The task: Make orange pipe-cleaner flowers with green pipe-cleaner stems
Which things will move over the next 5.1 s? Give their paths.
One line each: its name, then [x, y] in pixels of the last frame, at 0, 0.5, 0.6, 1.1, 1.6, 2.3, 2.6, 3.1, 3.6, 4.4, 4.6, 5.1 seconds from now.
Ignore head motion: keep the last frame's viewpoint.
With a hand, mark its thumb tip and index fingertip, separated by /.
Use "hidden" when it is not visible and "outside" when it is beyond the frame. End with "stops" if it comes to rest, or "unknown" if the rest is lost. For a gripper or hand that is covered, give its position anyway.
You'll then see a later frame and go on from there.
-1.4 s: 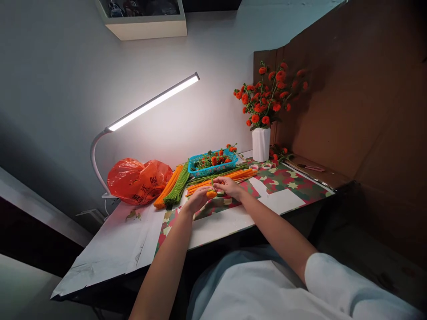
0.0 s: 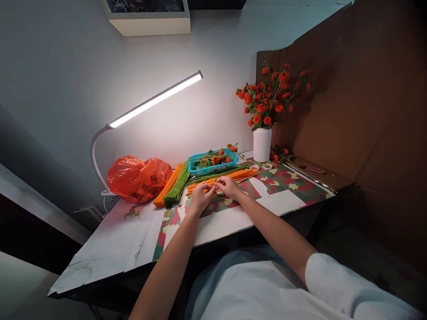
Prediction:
orange pipe-cleaner flower with green stem: [207, 188] [214, 193] [213, 194] [216, 196] [210, 192] [212, 197] [205, 190] [214, 199] [206, 191] [213, 199] [213, 200] [209, 193]

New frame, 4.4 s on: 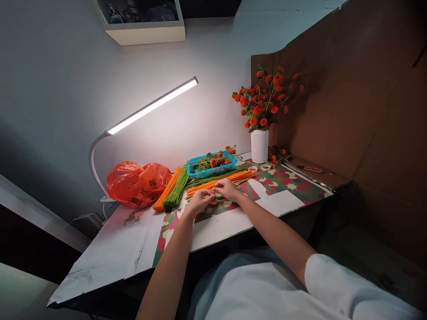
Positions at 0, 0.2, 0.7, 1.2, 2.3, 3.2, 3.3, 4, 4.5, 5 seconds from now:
orange pipe-cleaner flower with green stem: [213, 202] [213, 202] [208, 196] [211, 198] [210, 199] [204, 193] [204, 194] [208, 196] [206, 194] [211, 197]

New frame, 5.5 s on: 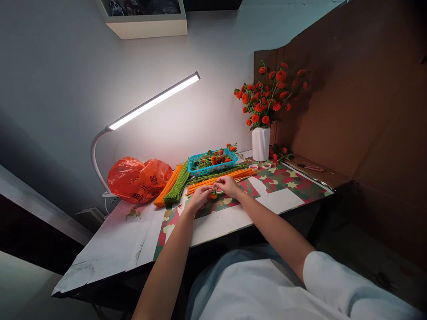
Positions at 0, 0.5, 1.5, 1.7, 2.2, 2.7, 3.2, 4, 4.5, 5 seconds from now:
orange pipe-cleaner flower with green stem: [209, 193] [206, 190] [205, 188] [204, 183] [201, 179] [199, 178] [204, 182] [206, 194] [208, 201] [202, 201]
left hand: [214, 189]/[215, 190] [216, 191]/[214, 193] [207, 183]/[213, 185] [207, 182]/[212, 183] [211, 180]/[211, 181] [207, 178]/[206, 182] [212, 186]/[212, 189] [216, 191]/[214, 193] stops

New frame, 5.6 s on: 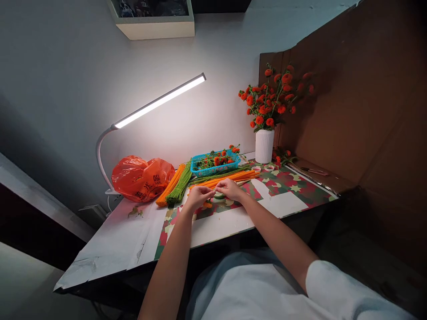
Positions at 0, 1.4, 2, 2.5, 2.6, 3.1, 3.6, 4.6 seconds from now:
small orange pipe-cleaner bud with green stem: hidden hidden hidden hidden [207, 162] [205, 186] [210, 186] [212, 184]
left hand: [217, 192]/[214, 198] [214, 196]/[212, 202] [212, 192]/[208, 196] [206, 160]/[203, 166] [208, 159]/[208, 164] [206, 177]/[207, 179] [212, 185]/[214, 183] [217, 188]/[214, 182]
right hand: [214, 189]/[214, 192] [214, 194]/[215, 197] [213, 192]/[213, 197] [212, 195]/[209, 195] [212, 196]/[208, 189] [210, 191]/[206, 187] [212, 190]/[211, 184] [217, 183]/[218, 186]

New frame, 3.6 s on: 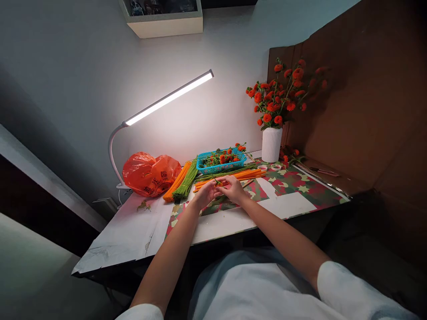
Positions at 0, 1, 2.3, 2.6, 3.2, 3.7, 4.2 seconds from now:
left hand: [217, 183]/[219, 180] [222, 185]/[219, 180] [216, 178]/[218, 183] [220, 182]/[219, 181] [221, 183]/[217, 182] [216, 179]/[216, 177] [224, 189]/[219, 184]
right hand: [217, 187]/[216, 181] [222, 181]/[223, 184] [217, 185]/[220, 185] [219, 183]/[221, 183] stops

